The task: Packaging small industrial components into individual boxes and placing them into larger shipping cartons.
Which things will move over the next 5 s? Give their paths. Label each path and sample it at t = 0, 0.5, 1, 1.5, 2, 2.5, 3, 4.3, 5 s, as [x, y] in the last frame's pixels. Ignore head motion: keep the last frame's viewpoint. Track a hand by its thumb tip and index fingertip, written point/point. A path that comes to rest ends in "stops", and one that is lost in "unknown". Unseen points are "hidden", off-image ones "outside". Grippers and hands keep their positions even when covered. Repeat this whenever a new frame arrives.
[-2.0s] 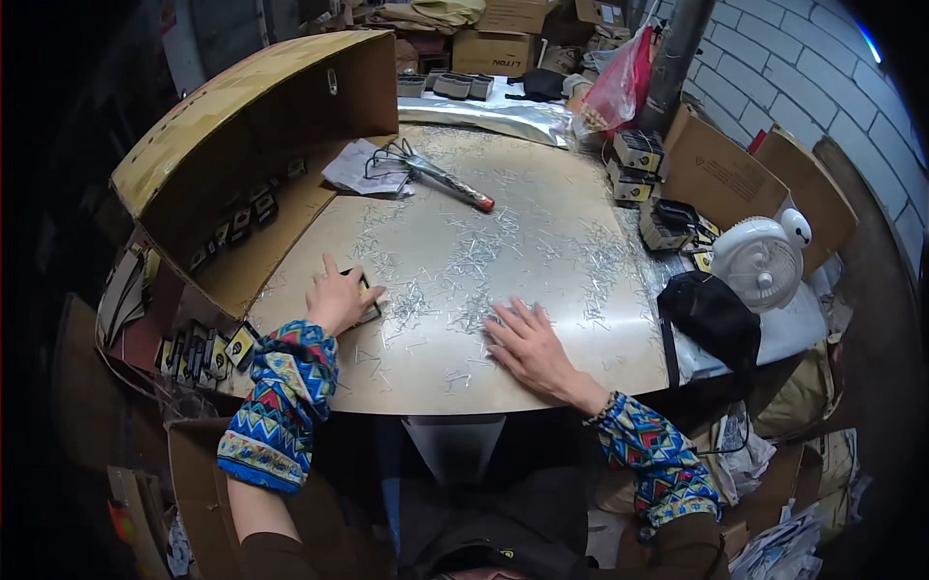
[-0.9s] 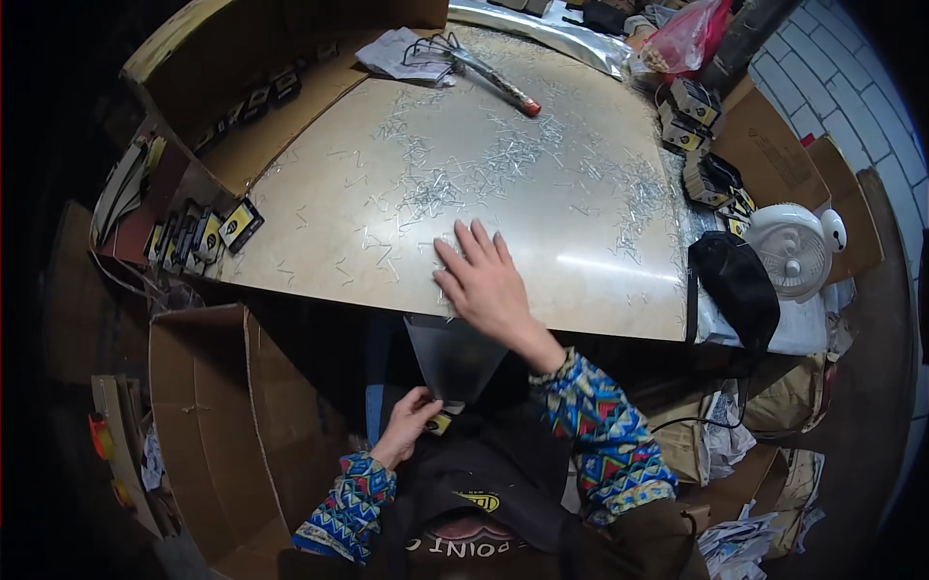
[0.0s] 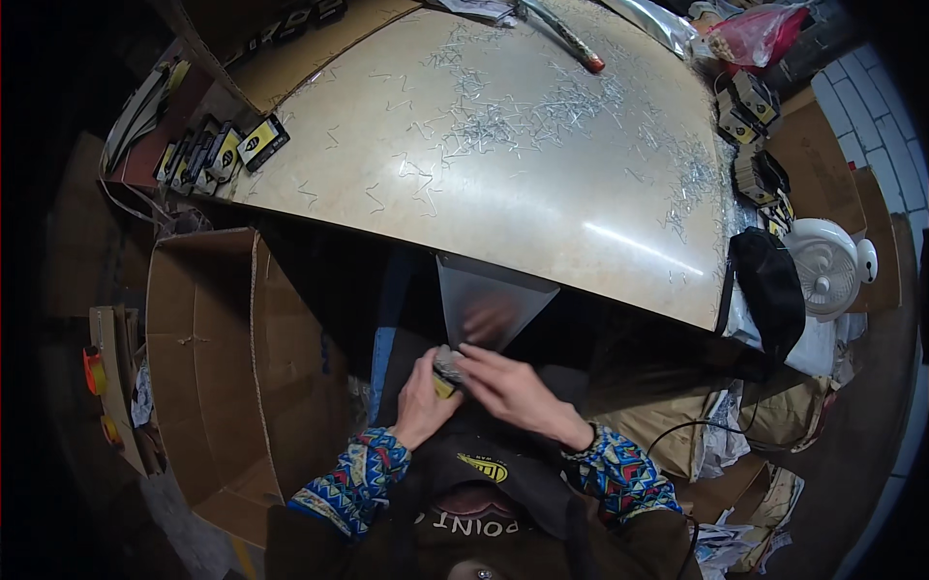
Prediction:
small black and yellow box: [446, 377] [457, 351] [460, 332] [323, 139] hidden hidden hidden hidden [247, 155]
small black and yellow box: [261, 142] [261, 142] [261, 142] [261, 142] [244, 147] hidden hidden hidden [233, 151]
small black and yellow box: hidden hidden hidden hidden hidden [340, 25] [404, 126] [396, 97] [404, 103]
small black and yellow box: hidden hidden hidden hidden hidden hidden [427, 46] [454, 33] [399, 21]
bunch of small metal pins: [491, 128] [491, 128] [491, 128] [491, 128] [491, 128] [491, 128] [491, 128] [491, 128] [547, 176]
left hand: [459, 387]/[435, 344] [475, 355]/[447, 318] [477, 341]/[452, 310] [354, 155]/[317, 135] [310, 117]/[295, 82] [285, 24]/[263, 31] outside/[307, 7] [426, 44]/[447, 23] [414, 48]/[425, 72]
right hand: [474, 383]/[464, 358] [468, 359]/[466, 333] [472, 339]/[471, 322] [503, 310]/[498, 291] [539, 281]/[532, 265] [551, 258]/[550, 239] [559, 260]/[558, 231] [546, 259]/[545, 240] [540, 191]/[545, 159]

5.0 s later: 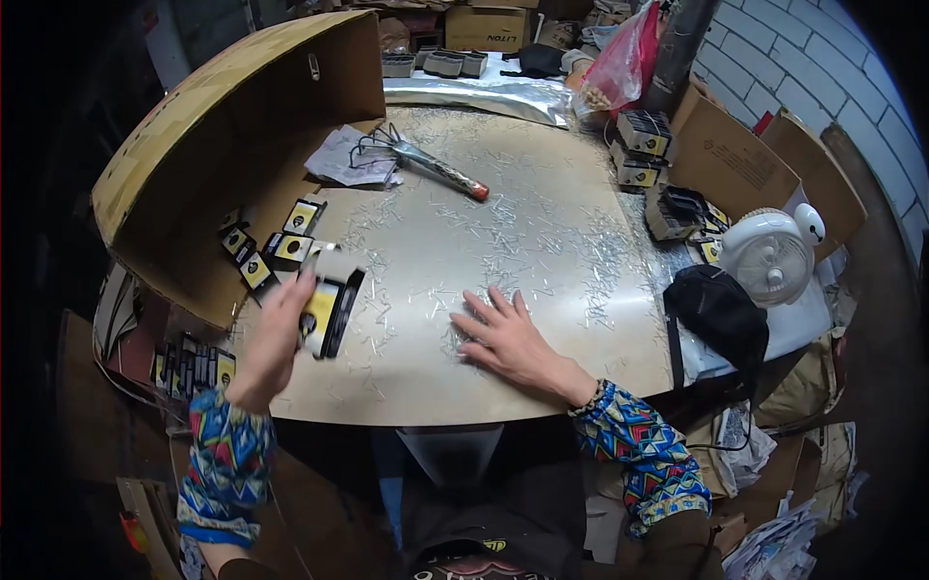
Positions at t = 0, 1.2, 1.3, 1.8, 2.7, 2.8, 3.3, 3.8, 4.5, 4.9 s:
small black and yellow box: [325, 313] [464, 495] [465, 494] [445, 497] [440, 484] [441, 483] [432, 481] [424, 475] [232, 359] [232, 359]
bunch of small metal pins: [467, 322] [462, 484] [458, 486] [442, 489] [437, 470] [438, 469] hidden hidden hidden hidden
left hand: [311, 272]/[330, 284] [464, 498]/[454, 479] [475, 503]/[449, 477] [470, 505]/[427, 475] [467, 483]/[407, 448] [471, 483]/[409, 446] [463, 477]/[422, 455] [451, 470]/[421, 454] [337, 273]/[315, 259] [351, 244]/[323, 212]
right hand: [466, 338]/[462, 306] [476, 462]/[452, 449] [471, 483]/[454, 472] [449, 502]/[439, 459] [462, 485]/[460, 457] [463, 486]/[463, 451] [455, 483]/[447, 464] [448, 475]/[442, 466] [393, 274]/[399, 246] [497, 297]/[494, 265]

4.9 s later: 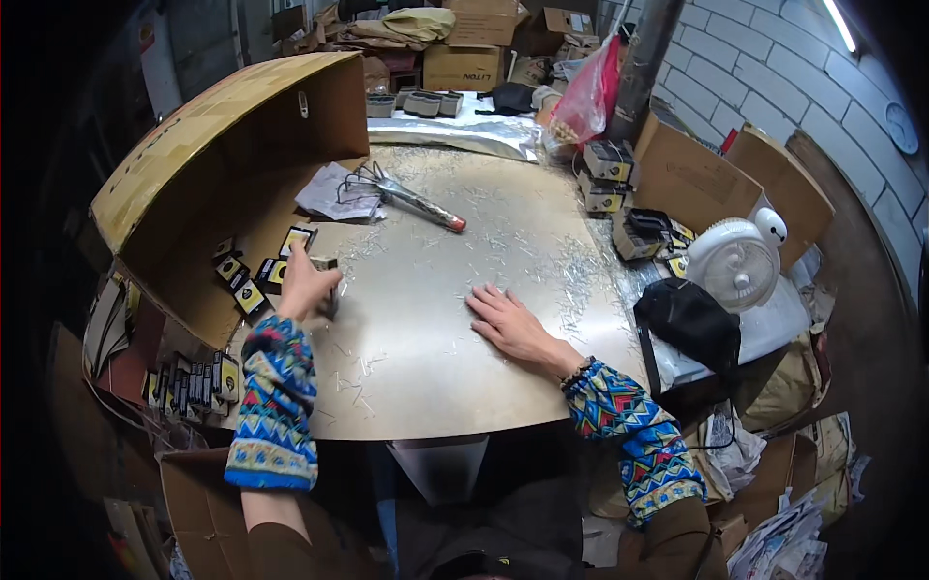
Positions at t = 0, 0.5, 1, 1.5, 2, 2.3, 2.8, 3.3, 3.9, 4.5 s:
small black and yellow box: [327, 286] [370, 378] [420, 515] [461, 519] [454, 517] [446, 524] [435, 487] stops
bunch of small metal pins: [501, 283] [500, 326] [444, 360] [464, 496] [459, 506] [449, 517] [456, 464] [436, 456] stops
left hand: [347, 274]/[320, 244] [376, 386]/[367, 372] [412, 503]/[418, 490] [461, 511]/[456, 492] [469, 520]/[441, 499] [467, 529]/[431, 504] [460, 502]/[406, 464] [456, 484]/[416, 453] [459, 480]/[410, 443] [455, 478]/[421, 447]
right hand: [483, 322]/[479, 294] [525, 324]/[531, 302] [427, 372]/[425, 344] [456, 491]/[437, 487] outside [472, 523]/[452, 512] [472, 459]/[470, 453] [451, 467]/[447, 448] [454, 465]/[452, 446] [450, 476]/[448, 454]

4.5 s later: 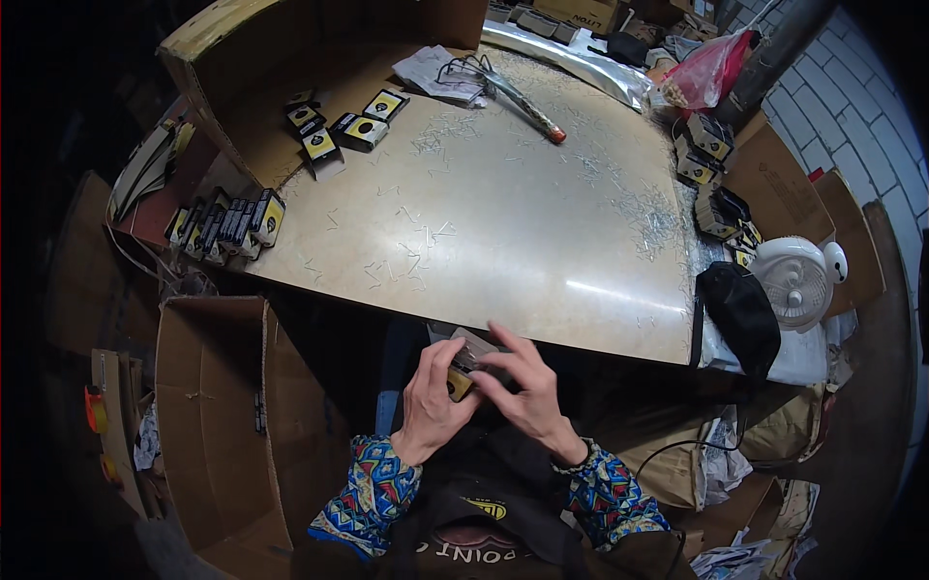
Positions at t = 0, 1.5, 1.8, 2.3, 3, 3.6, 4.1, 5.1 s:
small black and yellow box: [460, 378] hidden [293, 226] stops
small black and yellow box: [319, 145] [319, 145] [319, 152] [353, 168] [442, 432] [462, 428] [470, 435] [442, 390]
bunch of small metal pins: hidden hidden [638, 210] [569, 219] [492, 266] [462, 411] [460, 401] [453, 376]
left hand: [478, 383]/[457, 338] [336, 218]/[332, 208] [307, 161]/[332, 143] [365, 199]/[344, 163] [444, 411]/[445, 400] [478, 439]/[450, 403] [484, 444]/[465, 391] [468, 401]/[436, 360]
right hand: [477, 377]/[483, 353] [606, 236]/[609, 219] [617, 203]/[628, 194] [554, 228]/[557, 213] [472, 289]/[476, 257] [476, 411]/[462, 393] [478, 418]/[475, 411] [470, 396]/[466, 374]

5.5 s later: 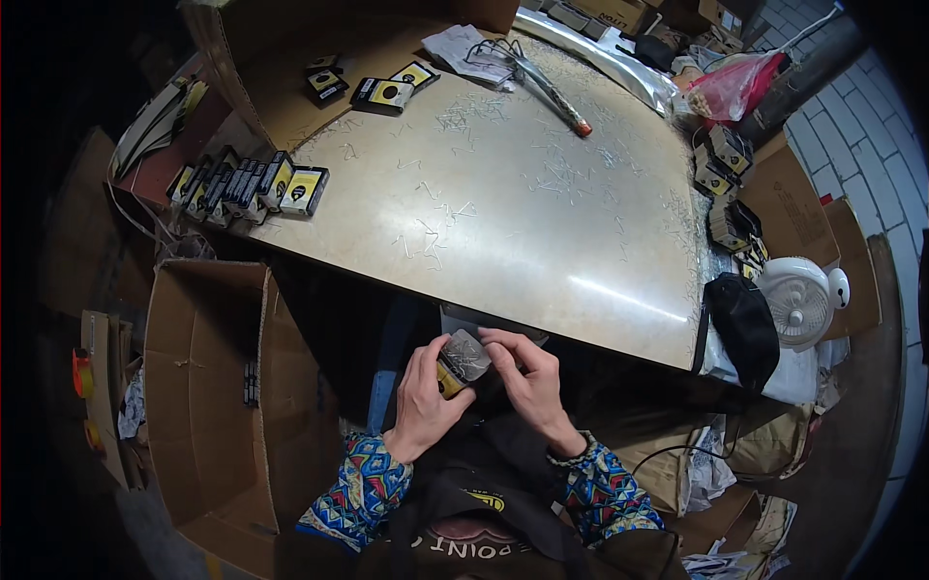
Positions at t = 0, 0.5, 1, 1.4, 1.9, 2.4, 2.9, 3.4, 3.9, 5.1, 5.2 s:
small black and yellow box: [454, 373] [460, 373] [462, 353] [462, 349] [500, 209] [435, 218] [420, 412] [455, 421] [456, 427] [468, 363] [469, 366]
bunch of small metal pins: [464, 357] [466, 364] [471, 334] [473, 327] [539, 243] [510, 212] [507, 206] [485, 229] [462, 399] [490, 348] [486, 346]
left hand: [468, 388]/[446, 338] [468, 389]/[451, 328] [474, 366]/[453, 313] [479, 365]/[453, 312] [484, 238]/[529, 198] [445, 236]/[428, 183] [426, 398]/[426, 386] [455, 403]/[454, 391] [455, 412]/[449, 394] [475, 393]/[439, 334] [479, 385]/[448, 323]
right hand: [489, 348]/[489, 341] [484, 362]/[483, 334] [498, 331]/[493, 327] [519, 311]/[519, 307] [568, 264]/[567, 265] [517, 216]/[531, 197] [535, 189]/[538, 172] [483, 244]/[483, 215] [520, 361]/[499, 342] [512, 342]/[511, 332] [508, 343]/[507, 333]

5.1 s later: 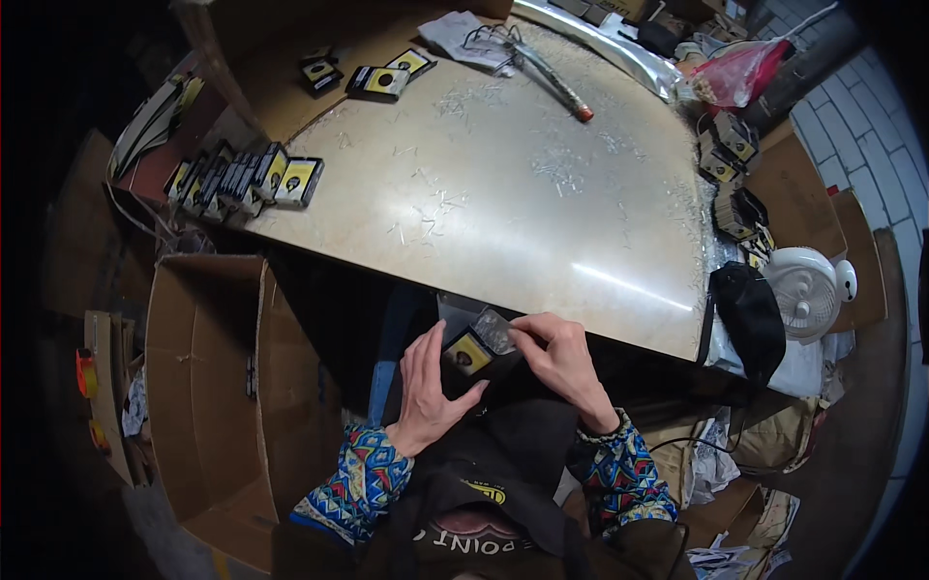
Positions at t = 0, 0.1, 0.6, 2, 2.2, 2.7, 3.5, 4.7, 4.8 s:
bunch of small metal pins: [492, 336] [488, 335] [487, 332] [471, 330] [474, 337] [485, 317] hidden hidden hidden
left hand: [477, 383]/[440, 323] [482, 374]/[449, 311] [476, 364]/[463, 312] [478, 357]/[454, 306] [480, 357]/[463, 298] [479, 356]/[460, 293] [487, 347]/[461, 302] [481, 349]/[454, 306] [481, 351]/[454, 307]
right hand: [515, 331]/[514, 320] [511, 331]/[510, 321] [507, 316]/[503, 282] [493, 331]/[494, 325] [492, 328]/[489, 314] [501, 310]/[501, 304] [478, 346]/[480, 317] stops

